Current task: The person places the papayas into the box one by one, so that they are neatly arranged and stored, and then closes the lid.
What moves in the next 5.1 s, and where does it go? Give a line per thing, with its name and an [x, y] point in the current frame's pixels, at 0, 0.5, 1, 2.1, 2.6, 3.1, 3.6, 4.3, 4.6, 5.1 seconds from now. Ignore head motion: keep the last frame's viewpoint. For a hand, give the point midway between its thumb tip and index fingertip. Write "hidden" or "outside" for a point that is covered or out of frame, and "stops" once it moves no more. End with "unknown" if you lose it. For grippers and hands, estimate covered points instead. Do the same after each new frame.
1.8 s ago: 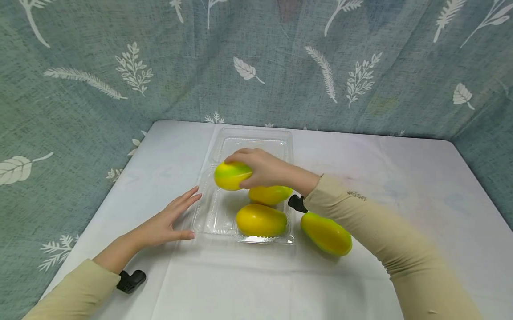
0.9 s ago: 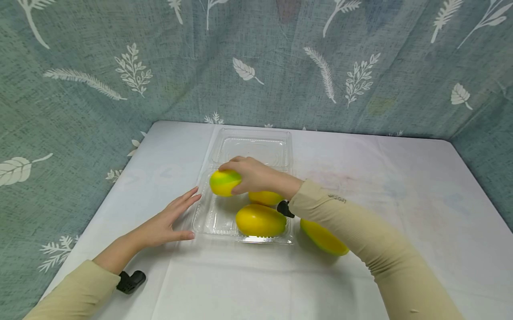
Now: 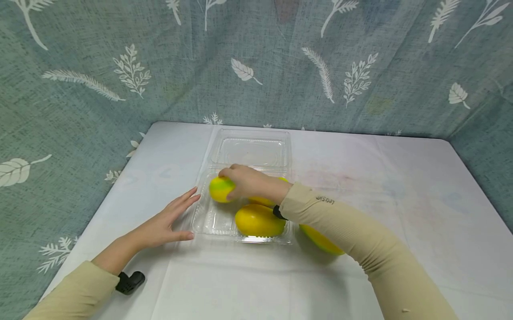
yellow-green papaya: [321, 240] [321, 240] [321, 240] [321, 240] [321, 240] [321, 240] [322, 232] [327, 234] [328, 234] [328, 230]
right hand: [213, 187] [214, 188] [215, 188] [230, 181] [270, 177] [291, 205] [296, 220] [302, 220] [304, 222] [308, 218]

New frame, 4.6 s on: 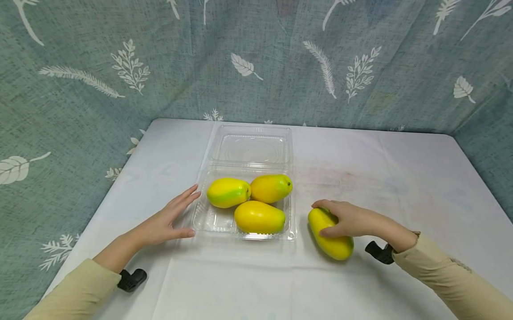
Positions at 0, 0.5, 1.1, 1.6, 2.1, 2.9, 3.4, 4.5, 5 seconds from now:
yellow-green papaya: [330, 233] [330, 229] [319, 215] [320, 215] [327, 218] [329, 203] [318, 192] [270, 190] [247, 194]
right hand: [306, 219] [310, 216] [311, 210] [314, 211] [325, 216] [327, 202] [315, 193] [270, 191] [248, 193]

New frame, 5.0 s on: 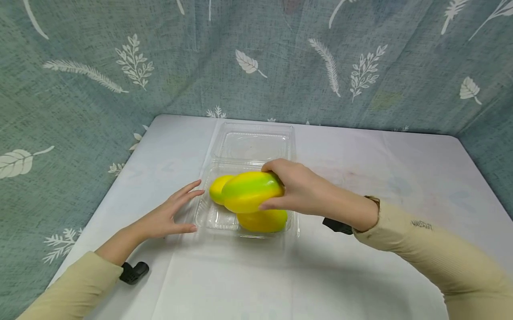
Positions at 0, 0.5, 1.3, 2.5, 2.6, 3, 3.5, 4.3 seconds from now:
yellow-green papaya: [252, 192] [232, 199] [223, 211] stops
right hand: [252, 191] [229, 197] [212, 208] [215, 213] [215, 214] [216, 217] [217, 217] [237, 190]

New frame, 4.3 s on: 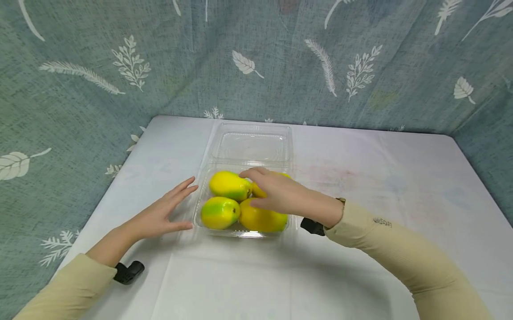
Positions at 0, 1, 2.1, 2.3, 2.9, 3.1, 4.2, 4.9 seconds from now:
clear plastic box with hinged lid: [247, 180] [247, 180] [247, 180] [247, 180] [248, 181] [248, 180] [248, 174] [246, 169]
left hand: [187, 205] [173, 181] [193, 150] [194, 149] [201, 151] [202, 152] [199, 149] [193, 135]
right hand: [236, 190] [301, 167] [288, 151] [286, 150] [282, 154] [281, 155] [281, 154] [282, 139]

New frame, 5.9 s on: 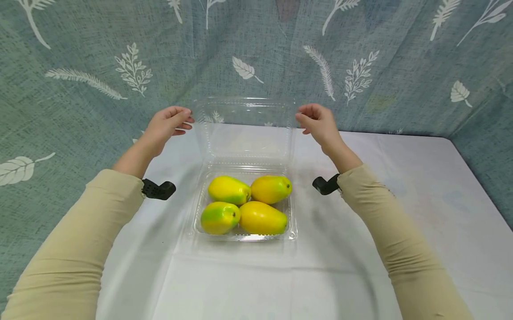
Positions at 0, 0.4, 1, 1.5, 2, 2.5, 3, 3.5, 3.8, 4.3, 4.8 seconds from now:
clear plastic box with hinged lid: [245, 171] [245, 172] [245, 174] [244, 179] [243, 191] [242, 198] [244, 200] stops
left hand: [184, 114] [180, 105] [180, 107] [175, 121] [167, 157] [170, 189] [178, 214] [183, 221] [184, 223] [183, 223] [191, 234]
right hand: [287, 114] [288, 107] [289, 110] [293, 129] [294, 164] [294, 204] [291, 225] [287, 232] [288, 233] [287, 229] [280, 234]

